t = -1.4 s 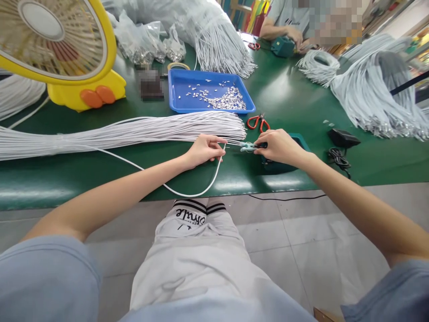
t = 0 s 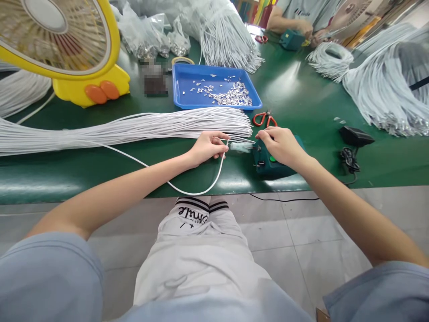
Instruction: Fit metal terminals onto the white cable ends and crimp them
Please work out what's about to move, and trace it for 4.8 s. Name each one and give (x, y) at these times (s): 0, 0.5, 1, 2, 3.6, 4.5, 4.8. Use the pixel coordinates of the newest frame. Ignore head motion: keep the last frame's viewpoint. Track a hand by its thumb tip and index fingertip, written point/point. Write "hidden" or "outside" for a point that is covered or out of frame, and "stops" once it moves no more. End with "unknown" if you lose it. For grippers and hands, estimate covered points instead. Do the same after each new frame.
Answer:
teal machine with green button and clip: (276, 156) (278, 156) (304, 156) (310, 151) stops
single white cable: (171, 185) (172, 185) (173, 187) (181, 181) (194, 177) stops
left hand: (229, 149)/(231, 140) (228, 144)/(226, 139) (229, 146)/(226, 140) (240, 142)/(234, 142) (209, 149)/(212, 142) (264, 214)/(262, 217) unknown
right hand: (258, 132)/(254, 141) (263, 170)/(261, 141) (291, 162)/(286, 140) (247, 128)/(242, 125) (233, 186)/(226, 188) (224, 163)/(217, 163) (223, 157)/(217, 158)

